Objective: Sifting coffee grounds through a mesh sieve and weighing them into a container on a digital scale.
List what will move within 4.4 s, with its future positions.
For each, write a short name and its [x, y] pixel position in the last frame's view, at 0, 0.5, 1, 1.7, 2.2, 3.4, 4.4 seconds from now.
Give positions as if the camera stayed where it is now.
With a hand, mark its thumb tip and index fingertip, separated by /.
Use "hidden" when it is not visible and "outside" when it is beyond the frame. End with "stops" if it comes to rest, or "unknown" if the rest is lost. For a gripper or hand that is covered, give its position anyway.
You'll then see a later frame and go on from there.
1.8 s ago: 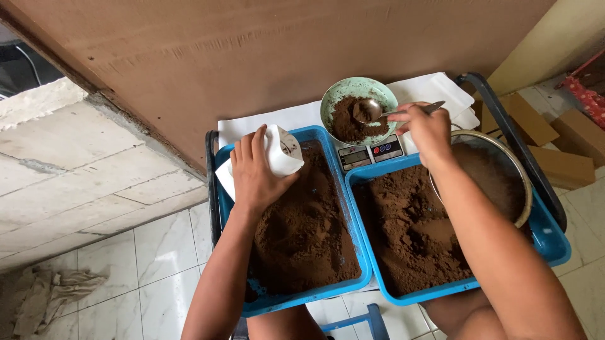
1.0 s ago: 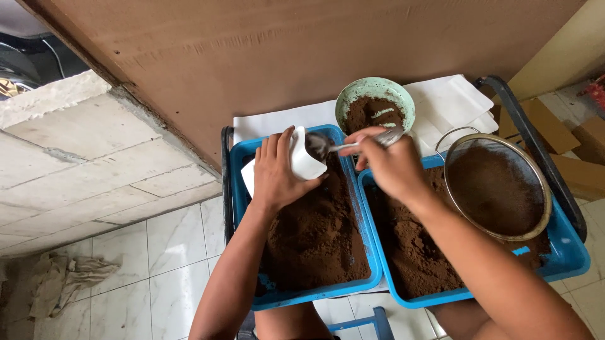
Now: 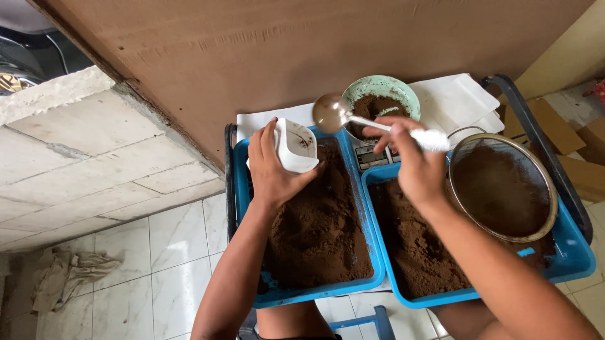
metal spoon: [369, 123] [401, 103] [429, 107] [398, 92] [397, 105] [395, 108] [340, 120]
left hand: [323, 164]/[273, 121] [311, 162]/[277, 119] [310, 166]/[278, 119] [309, 165]/[276, 121] [311, 166]/[278, 121] [309, 167]/[279, 122] [314, 169]/[285, 122]
right hand: [394, 130]/[375, 125] [417, 111]/[404, 107] [440, 106]/[433, 111] [409, 94]/[399, 88] [409, 107]/[394, 102] [399, 94]/[396, 109] [356, 106]/[345, 116]

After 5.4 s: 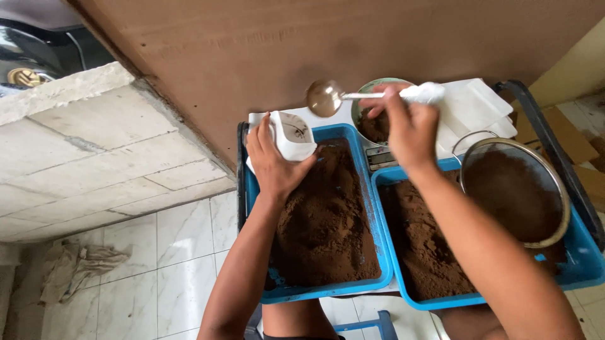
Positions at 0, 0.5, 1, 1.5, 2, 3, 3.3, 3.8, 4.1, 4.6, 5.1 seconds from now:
white packaging pouch: [291, 141] [292, 141] [293, 142] [293, 142] [295, 142] [295, 143] [296, 142] [303, 146] [304, 146] [293, 143] [289, 146]
metal spoon: [363, 95] [418, 92] [412, 104] [425, 95] [408, 96] [411, 112] [403, 110] [410, 94] [366, 107] [320, 150] [334, 119]
left hand: [314, 147]/[266, 116] [314, 148]/[268, 116] [312, 149]/[269, 116] [315, 151]/[272, 115] [313, 152]/[273, 115] [313, 153]/[274, 116] [314, 152]/[273, 116] [318, 162]/[287, 119] [320, 162]/[288, 118] [316, 153]/[270, 115] [315, 147]/[262, 120]
right hand: [389, 91]/[373, 93] [433, 93]/[420, 85] [427, 97]/[415, 96] [434, 98]/[423, 92] [418, 100]/[406, 92] [416, 97]/[419, 113] [412, 98]/[405, 111] [435, 81]/[420, 88] [387, 93]/[372, 102] [319, 161]/[314, 157] [351, 117]/[343, 122]

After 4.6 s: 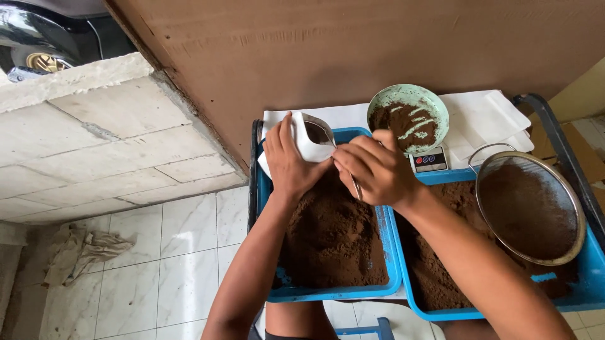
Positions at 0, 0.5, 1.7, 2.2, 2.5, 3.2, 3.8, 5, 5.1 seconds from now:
metal spoon: [338, 151] [355, 121] [413, 117] [450, 104] [428, 109] [433, 100] [411, 128] [429, 107] [416, 109]
right hand: [337, 162]/[332, 157] [372, 120]/[363, 125] [418, 115]/[405, 106] [459, 105]/[451, 103] [439, 108]/[433, 116] [437, 102]/[434, 95] [414, 129]/[406, 126] [434, 107]/[432, 106] [423, 106]/[420, 108]

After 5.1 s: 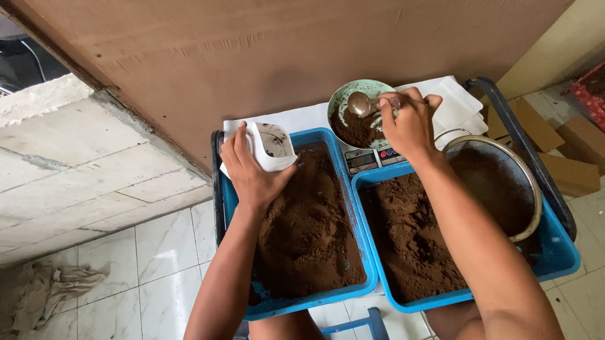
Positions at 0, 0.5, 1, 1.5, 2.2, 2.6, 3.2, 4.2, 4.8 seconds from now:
metal spoon: [374, 104] [384, 96] [385, 97] [383, 106] [383, 106] [383, 106] [410, 95] [392, 104] [311, 139]
left hand: [289, 156]/[242, 125] [291, 157]/[242, 125] [290, 157]/[241, 126] [289, 156]/[241, 126] [289, 157]/[241, 127] [291, 157]/[241, 126] [290, 156]/[242, 127] [297, 162]/[253, 127] [301, 165]/[261, 124]
right hand: [381, 100]/[378, 102] [389, 100]/[385, 95] [390, 102]/[386, 97] [391, 100]/[385, 103] [388, 105]/[385, 106] [388, 103]/[386, 107] [417, 91]/[415, 96] [412, 96]/[398, 97] [329, 122]/[315, 135]

